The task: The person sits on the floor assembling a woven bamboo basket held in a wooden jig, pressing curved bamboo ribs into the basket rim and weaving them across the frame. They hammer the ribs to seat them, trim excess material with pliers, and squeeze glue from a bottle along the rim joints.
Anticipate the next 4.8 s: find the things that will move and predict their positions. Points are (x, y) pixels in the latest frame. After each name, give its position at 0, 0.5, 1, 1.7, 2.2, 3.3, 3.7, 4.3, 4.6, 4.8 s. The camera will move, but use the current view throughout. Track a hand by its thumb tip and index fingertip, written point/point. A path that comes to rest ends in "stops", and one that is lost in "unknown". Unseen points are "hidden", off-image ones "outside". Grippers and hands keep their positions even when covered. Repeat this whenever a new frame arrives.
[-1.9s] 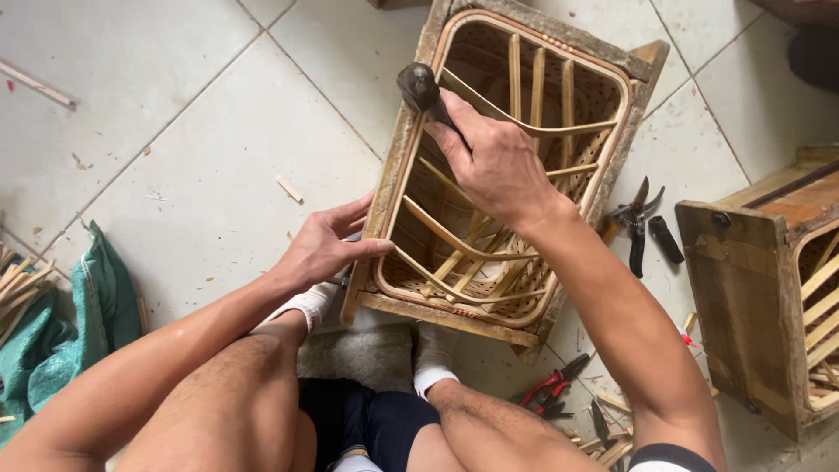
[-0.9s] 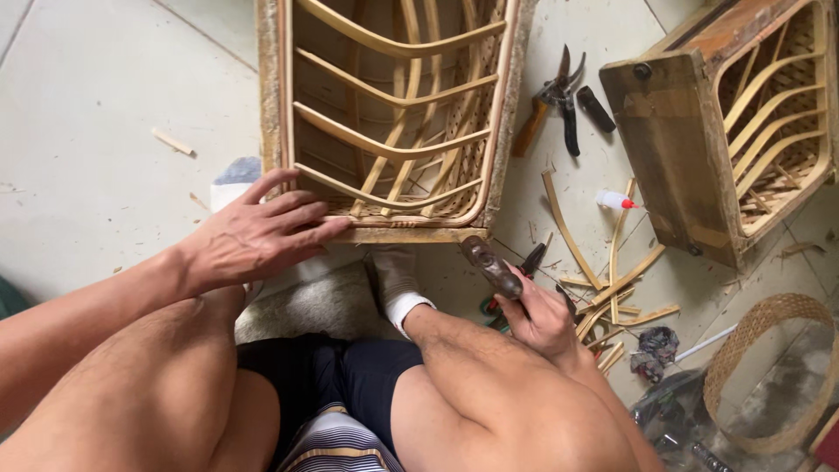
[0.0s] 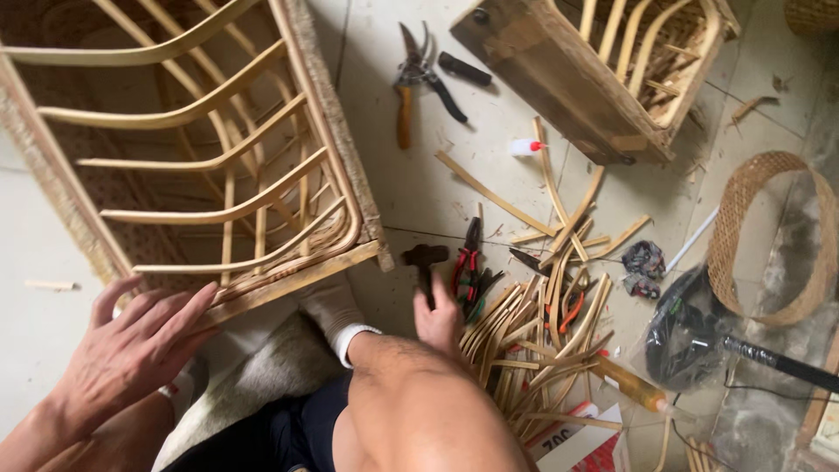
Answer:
dark metal hammer: (425, 269) (399, 292) stops
small glue bottle with red cap: (524, 147) (524, 147) (481, 91) outside outside outside outside outside outside outside
wooden jig holding a ribbed bamboo basket: (177, 138) (178, 138) (205, 123) (231, 119) (232, 115) (228, 120) (229, 122) (228, 121) (228, 126) (226, 129)
left hand: (202, 341)/(211, 285) (178, 355)/(173, 296) (41, 142)/outside (42, 25)/outside (46, 24)/outside (45, 31)/outside (38, 31)/outside (33, 33)/outside (33, 37)/outside (32, 35)/outside
right hand: (419, 288)/(436, 266) (481, 189)/(503, 183) (462, 85)/(479, 73) outside outside outside outside outside outside outside

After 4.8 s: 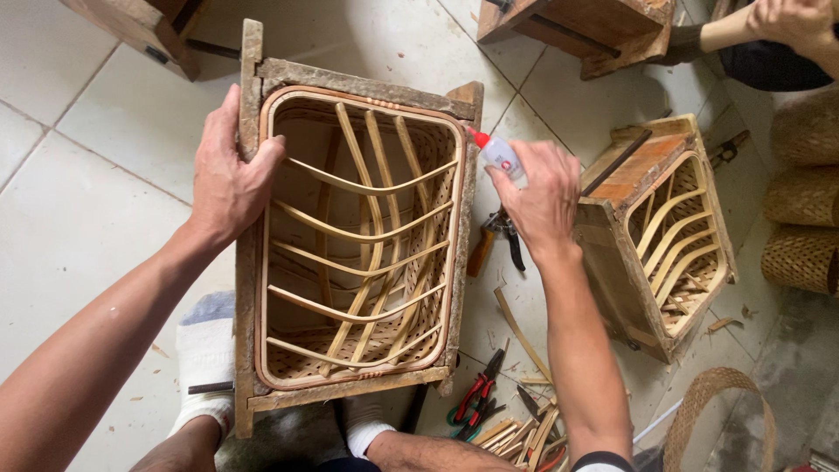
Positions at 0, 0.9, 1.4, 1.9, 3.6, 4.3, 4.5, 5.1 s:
small glue bottle with red cap: (498, 155) (468, 215) (466, 260) (461, 307) (457, 383) (442, 381) (429, 373) (401, 368)
wooden jig holding a ribbed bamboo basket: (359, 239) (349, 237) (350, 233) (356, 227) (364, 247) (366, 227) (371, 222) (378, 213)
left hand: (274, 142)/(234, 79) (265, 144)/(241, 78) (267, 141)/(241, 79) (270, 139)/(244, 77) (283, 199)/(280, 158) (264, 361)/(250, 292) (266, 356)/(251, 291) (276, 352)/(256, 288)
right hand: (489, 171)/(507, 153) (479, 214)/(463, 224) (474, 258)/(460, 266) (469, 306)/(456, 313) (453, 396)/(468, 368) (447, 393)/(454, 367) (433, 386)/(438, 359) (411, 380)/(410, 353)

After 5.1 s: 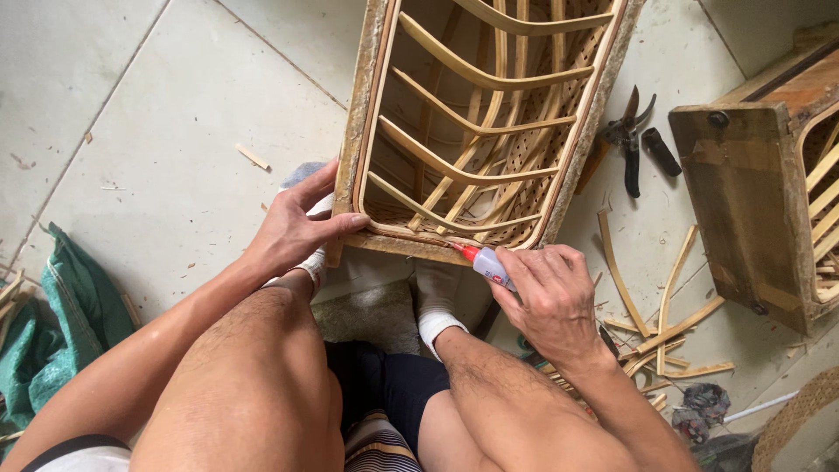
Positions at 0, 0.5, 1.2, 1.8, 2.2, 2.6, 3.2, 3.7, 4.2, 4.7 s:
small glue bottle with red cap: (488, 265) (459, 259) (434, 253) (398, 133) (385, 134) (405, 66) outside outside outside outside
left hand: (361, 222)/(347, 158) (358, 229)/(345, 158) (361, 227)/(345, 156) (352, 203)/(348, 162) (353, 205)/(350, 164) (353, 205)/(350, 165) (352, 207)/(351, 166) (350, 213)/(348, 169) stops
right hand: (496, 281)/(502, 249) (464, 277)/(471, 242) (444, 271)/(446, 237) (415, 133)/(397, 100) (410, 114)/(386, 98) (430, 37)/(406, 25) outside outside outside outside

